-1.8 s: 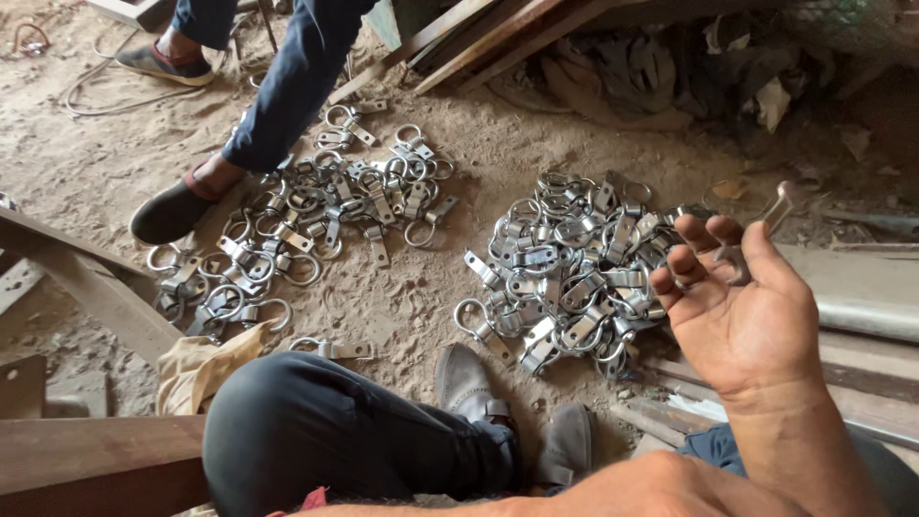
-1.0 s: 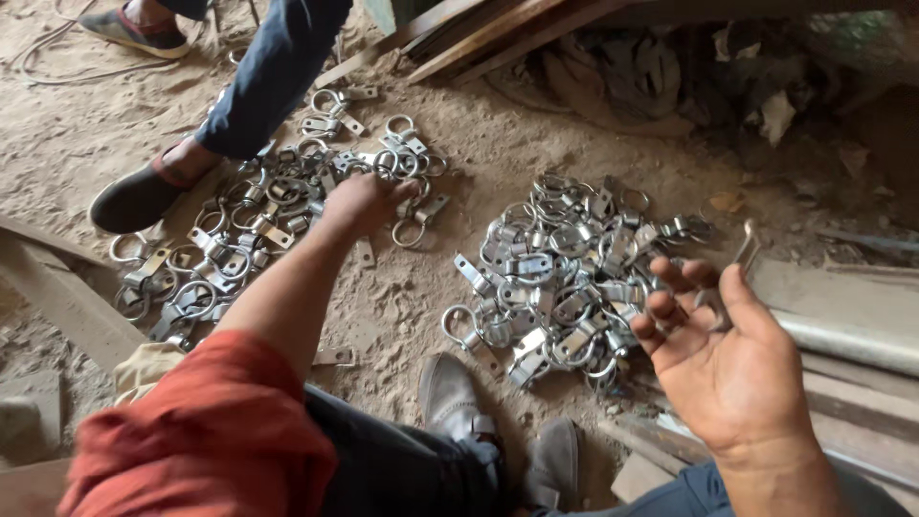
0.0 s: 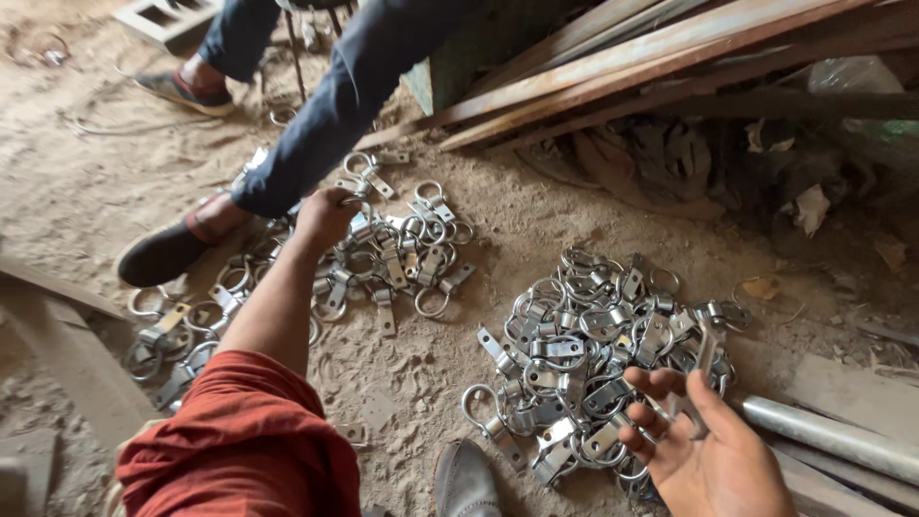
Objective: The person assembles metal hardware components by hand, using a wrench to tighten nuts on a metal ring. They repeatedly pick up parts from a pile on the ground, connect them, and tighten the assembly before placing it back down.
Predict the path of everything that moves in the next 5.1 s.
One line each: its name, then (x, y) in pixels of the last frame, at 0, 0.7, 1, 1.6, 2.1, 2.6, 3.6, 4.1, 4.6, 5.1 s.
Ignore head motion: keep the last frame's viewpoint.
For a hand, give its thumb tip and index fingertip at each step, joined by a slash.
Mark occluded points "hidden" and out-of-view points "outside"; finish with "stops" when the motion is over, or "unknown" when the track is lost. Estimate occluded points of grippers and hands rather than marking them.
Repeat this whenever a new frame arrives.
open-ended steel wrench: (699, 373) outside (705, 431) (624, 430) (610, 460) (601, 473) (581, 502) (571, 507) (577, 515) (608, 480)
steel ring with hinged bracket: (349, 204) (493, 341) (529, 428) (553, 420) (554, 413) (539, 430) (523, 422) (519, 415) (522, 423) (544, 424)
left hand: (362, 204)/(356, 196) (471, 276)/(477, 286) (517, 353)/(524, 353) (549, 335)/(547, 333) (548, 319)/(562, 335) (472, 321)/(535, 346) (442, 363)/(514, 363) (436, 338)/(511, 369) (476, 316)/(533, 376) (523, 305)/(557, 383)
right hand: (700, 373)/(664, 383) (631, 478)/(611, 477) (660, 468)/(617, 475) (615, 464)/(573, 451) (574, 499)/(567, 479) (644, 508)/(606, 470) outside/(574, 469) outside/(544, 469) outside/(546, 476) (616, 515)/(583, 471)

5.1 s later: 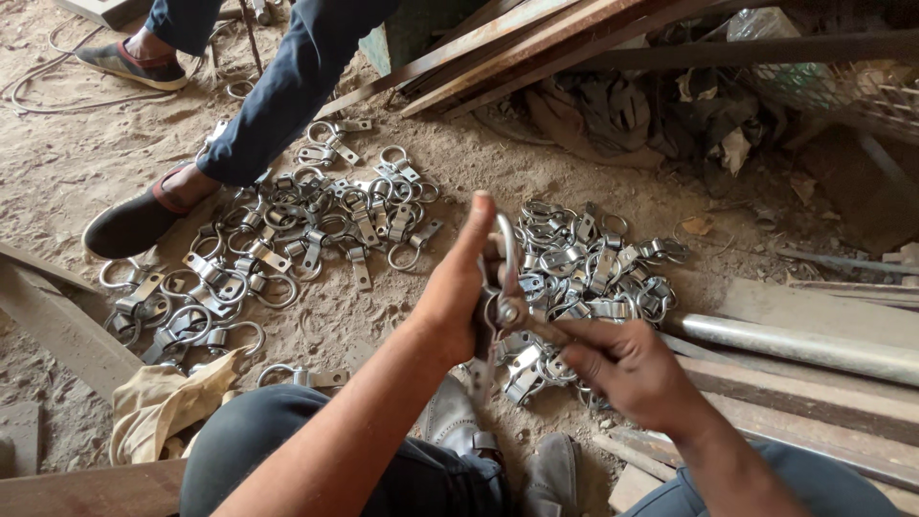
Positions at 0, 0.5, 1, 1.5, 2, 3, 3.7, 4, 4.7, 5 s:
open-ended steel wrench: (557, 336) (582, 316) (609, 294) (623, 286) (564, 311) (614, 306) (643, 293) (611, 300) (559, 354) (557, 345)
steel ring with hinged bracket: (503, 287) (505, 266) (498, 268) (508, 292) (508, 298) (561, 322) (583, 350) (496, 272) (517, 280) (516, 287)
left hand: (479, 196)/(512, 261) (449, 201)/(507, 184) (435, 201)/(504, 195) (431, 206)/(534, 220) (470, 225)/(552, 240) (576, 407)/(590, 284) (607, 415)/(611, 325) (463, 208)/(510, 215) (474, 208)/(530, 211) (475, 217)/(521, 221)
right hand: (563, 357)/(539, 335) (666, 308)/(640, 300) (611, 324)/(587, 311) (625, 306)/(598, 317) (577, 328)/(547, 329) (632, 313)/(598, 320) (661, 295)/(625, 316) (617, 322)/(587, 308) (568, 358)/(541, 373) (570, 349)/(558, 371)

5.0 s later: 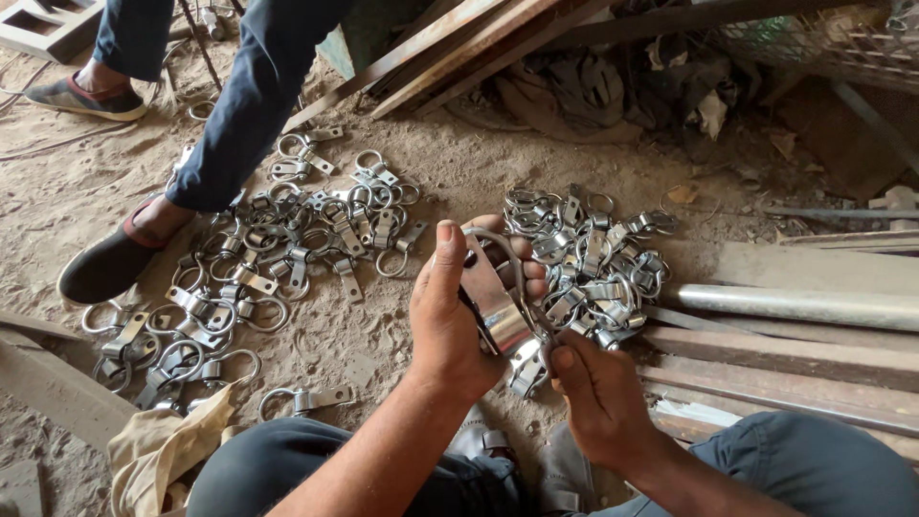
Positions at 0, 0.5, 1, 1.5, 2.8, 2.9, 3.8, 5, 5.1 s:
open-ended steel wrench: (547, 345) (540, 334) (542, 339) (590, 294) (568, 359) (569, 360) hidden (563, 311) (571, 305)
steel ring with hinged bracket: (495, 294) (491, 292) (492, 298) (470, 267) (511, 303) (512, 304) (403, 259) (502, 313) (514, 320)
left hand: (442, 227)/(493, 223) (438, 229)/(486, 225) (437, 226)/(495, 224) (433, 230)/(505, 217) (537, 267)/(535, 264) (532, 263)/(539, 266) (313, 179)/(411, 185) (469, 233)/(514, 233) (506, 261)/(529, 246)
right hand: (561, 349)/(552, 370) (550, 347)/(547, 371) (555, 351)/(548, 363) (600, 313)/(569, 340) (531, 382)/(541, 301) (534, 384)/(543, 305) (530, 384)/(514, 366) (573, 329)/(545, 353) (590, 323)/(561, 338)

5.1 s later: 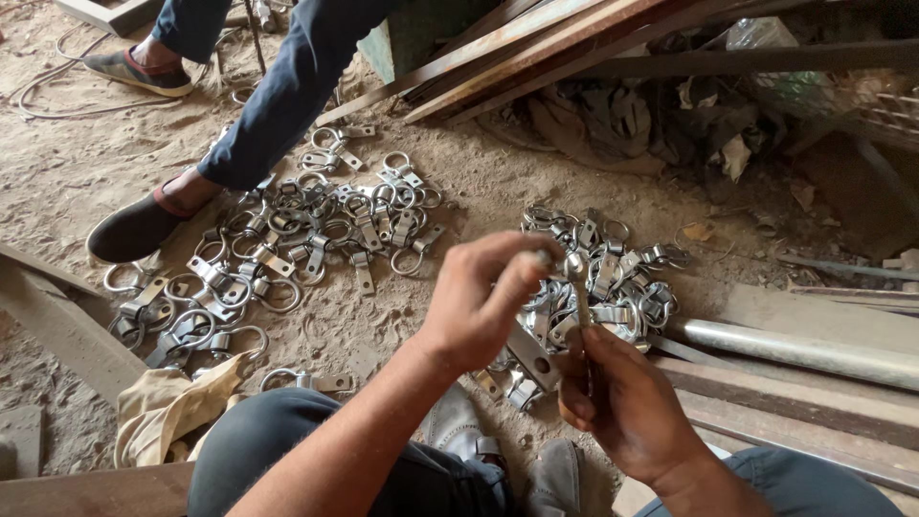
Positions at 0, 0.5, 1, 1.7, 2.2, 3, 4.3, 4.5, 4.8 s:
open-ended steel wrench: (583, 313) (626, 341) (633, 313) hidden hidden (562, 326) (572, 324) (577, 327) (557, 356)
steel ring with hinged bracket: (528, 319) (580, 355) (544, 305) (477, 279) (491, 274) (506, 300) (531, 292) (526, 286) (484, 267)
left hand: (534, 257)/(551, 249) (597, 414)/(586, 325) (563, 313)/(556, 282) (452, 207)/(504, 233) (406, 203)/(507, 223) (457, 213)/(530, 238) (529, 256)/(517, 308) (511, 250)/(531, 284) (456, 226)/(496, 237)
right hand: (599, 333)/(570, 344) (629, 319)/(608, 332) (633, 339)/(593, 350) (564, 383)/(537, 385) (613, 364)/(588, 367) (573, 346)/(540, 363) (570, 351)/(564, 300) (575, 351)/(564, 306) (558, 371)/(536, 332)

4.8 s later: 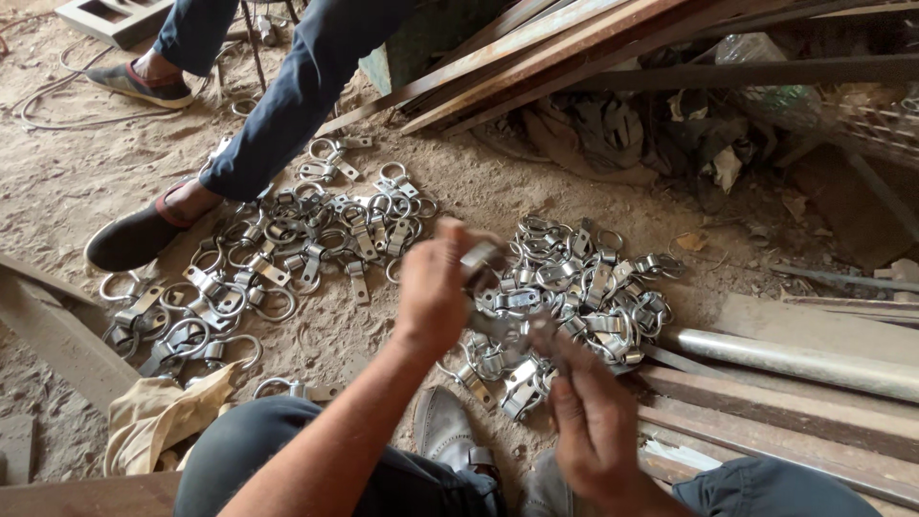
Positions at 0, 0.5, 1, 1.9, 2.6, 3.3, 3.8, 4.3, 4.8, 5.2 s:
open-ended steel wrench: (554, 362) (569, 343) (583, 324) (650, 306) (594, 335) (587, 321) (540, 339) (536, 353) (534, 347) (536, 345)
steel ring with hinged bracket: (482, 273) (457, 273) (495, 297) (574, 352) (525, 302) (450, 265) (464, 276) (487, 287) stops
left hand: (454, 233)/(495, 244) (370, 202)/(480, 221) (417, 217)/(522, 244) (569, 359)/(584, 337) (528, 267)/(544, 294) (387, 193)/(471, 212) (399, 202)/(485, 218) (451, 225)/(505, 227) (447, 213)/(500, 219) (443, 210)/(504, 219)
right hand: (555, 377)/(534, 338) (628, 359)/(600, 343) (579, 351)/(554, 327) (661, 321)/(635, 343) (586, 356)/(552, 325) (586, 347)/(558, 355) (551, 356)/(538, 332) (555, 365)/(537, 403) (554, 369)/(525, 353) (556, 370)/(528, 344)

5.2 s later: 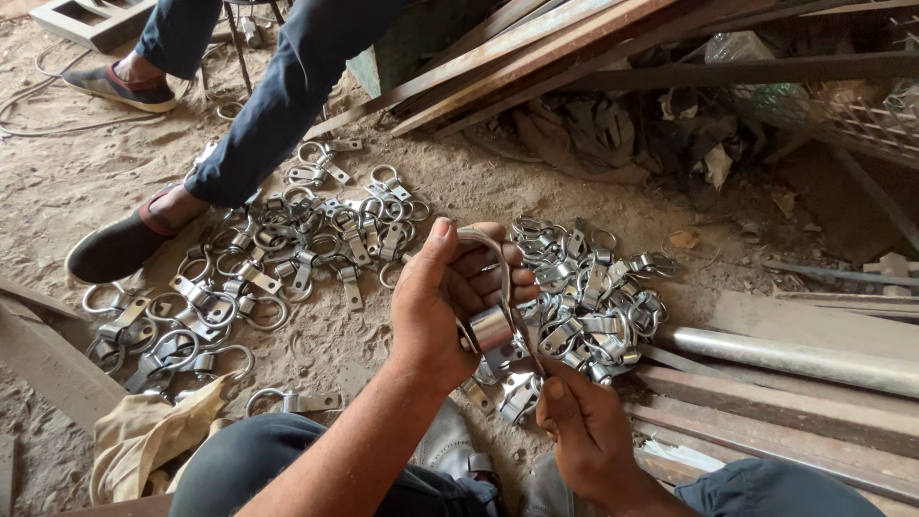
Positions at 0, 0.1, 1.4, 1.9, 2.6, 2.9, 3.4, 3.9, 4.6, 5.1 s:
open-ended steel wrench: (533, 356) (533, 358) hidden (585, 333) (595, 322) (575, 340) (542, 372) (586, 337) hidden hidden
steel ring with hinged bracket: (482, 297) (482, 296) (471, 286) (502, 309) (475, 292) (470, 288) (473, 288) (478, 291) (483, 302) (485, 308)
left hand: (437, 224)/(499, 231) (437, 223)/(499, 231) (406, 220)/(491, 236) (423, 231)/(530, 259) (394, 226)/(497, 247) (371, 236)/(477, 236) (380, 234)/(488, 235) (389, 229)/(499, 237) (382, 238)/(512, 248) (383, 241)/(509, 253)
right hand: (553, 382)/(524, 355) (553, 382)/(523, 357) (654, 397)/(636, 403) (585, 347)/(556, 345) (601, 341)/(571, 357) (599, 394)/(580, 387) (556, 391)/(549, 377) (574, 359)/(554, 357) (679, 338)/(640, 351) (570, 383)/(548, 409)

